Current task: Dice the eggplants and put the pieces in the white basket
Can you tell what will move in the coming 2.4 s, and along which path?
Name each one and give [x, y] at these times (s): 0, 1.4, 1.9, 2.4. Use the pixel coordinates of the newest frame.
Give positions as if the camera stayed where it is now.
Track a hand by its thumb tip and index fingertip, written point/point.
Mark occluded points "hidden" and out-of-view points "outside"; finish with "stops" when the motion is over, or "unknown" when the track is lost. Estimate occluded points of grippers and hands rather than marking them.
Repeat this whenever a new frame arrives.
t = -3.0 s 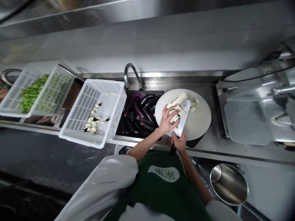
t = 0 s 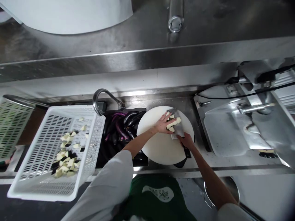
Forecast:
steel cleaver: [178, 127] [54, 166] [164, 152] [212, 187]
handful of eggplant pieces: [172, 123] [45, 164] [54, 173] hidden
dark eggplant skin scrap: hidden [166, 139] [166, 139] [178, 129]
left hand: [173, 135]/[176, 120] [55, 159]/[39, 154] [68, 154]/[70, 150] [181, 133]/[184, 131]
right hand: [176, 136]/[179, 138] [73, 174]/[77, 172] [164, 170]/[170, 175] [204, 198]/[204, 204]

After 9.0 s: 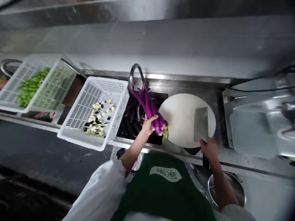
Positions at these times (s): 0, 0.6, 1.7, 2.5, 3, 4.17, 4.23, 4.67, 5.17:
steel cleaver: [201, 128] [217, 135] [216, 134] [206, 137] [194, 133] [193, 118] [191, 118] [218, 129] [241, 165]
bunch of long purple eggplants: [150, 112] [174, 111] [173, 112] [169, 114] stops
long purple eggplant: hidden hidden [146, 120] [139, 127] stops
green eggplant stems: hidden hidden hidden hidden hidden [203, 123] [203, 123] [203, 123] [209, 132]
left hand: [158, 117]/[154, 114] [178, 126]/[177, 121] [151, 124]/[155, 118] [182, 125]/[182, 121] [182, 126]/[182, 121] [172, 113]/[179, 111] [172, 113]/[179, 111] [184, 109]/[185, 106] [205, 134]/[208, 131]
right hand: [201, 139]/[202, 140] [216, 148]/[217, 148] [215, 148]/[216, 146] [210, 158]/[211, 160] [202, 149]/[201, 150] [198, 133]/[196, 132] [197, 132]/[195, 131] [217, 145]/[217, 145] [234, 176]/[230, 177]

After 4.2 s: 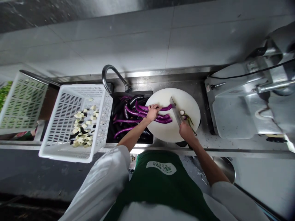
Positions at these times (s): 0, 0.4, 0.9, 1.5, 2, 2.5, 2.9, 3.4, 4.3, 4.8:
steel cleaver: [176, 113] [202, 121] [225, 151] [194, 126] [189, 127] [189, 128] [190, 128] [192, 125] [203, 121] [204, 132]
long purple eggplant: [124, 130] [124, 130] [124, 130] [124, 130] [124, 130] [128, 130] [131, 132] [158, 134] [157, 126] [157, 127]
green eggplant stems: [187, 118] [187, 118] [194, 125] [123, 160] hidden hidden hidden hidden hidden hidden
small eggplant end piece: hidden hidden hidden hidden hidden hidden hidden hidden [184, 130] [171, 134]
left hand: [157, 111]/[164, 107] [168, 106]/[169, 101] [191, 127]/[194, 123] [125, 158]/[127, 154] [119, 155]/[120, 152] [135, 129]/[137, 125] [131, 133]/[134, 129] [162, 136]/[164, 133] [167, 130]/[168, 128] [173, 137]/[174, 134]
right hand: [182, 126]/[181, 125] [201, 136]/[202, 136] [218, 163]/[216, 164] [197, 140]/[199, 139] [192, 139]/[197, 139] [192, 140]/[195, 140] [191, 139]/[194, 140] [193, 140]/[195, 139] [202, 136]/[205, 136] [205, 147]/[206, 147]

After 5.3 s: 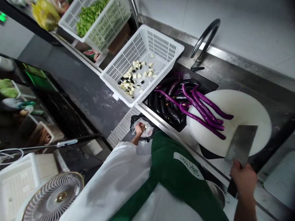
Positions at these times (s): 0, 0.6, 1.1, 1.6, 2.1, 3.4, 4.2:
steel cleaver: [241, 147] [238, 151] [239, 141] [237, 130] [234, 133] [228, 126] [226, 123]
bunch of long purple eggplants: [206, 107] [203, 111] [209, 114] [210, 115] [211, 115] [204, 113] [204, 114]
long purple eggplant: [203, 123] [203, 123] [209, 126] [209, 126] [211, 126] [203, 122] [204, 121]
left hand: [143, 122]/[142, 123] [199, 125]/[214, 111] [220, 128]/[226, 119] [223, 122]/[227, 121] [222, 125]/[226, 114] [219, 124]/[220, 114] [208, 125]/[212, 111]
right hand: [233, 160]/[236, 163] [231, 165]/[230, 167] [234, 158]/[232, 157] [235, 148]/[233, 147] [232, 150]/[229, 150] [226, 140]/[224, 140] [222, 135]/[221, 136]

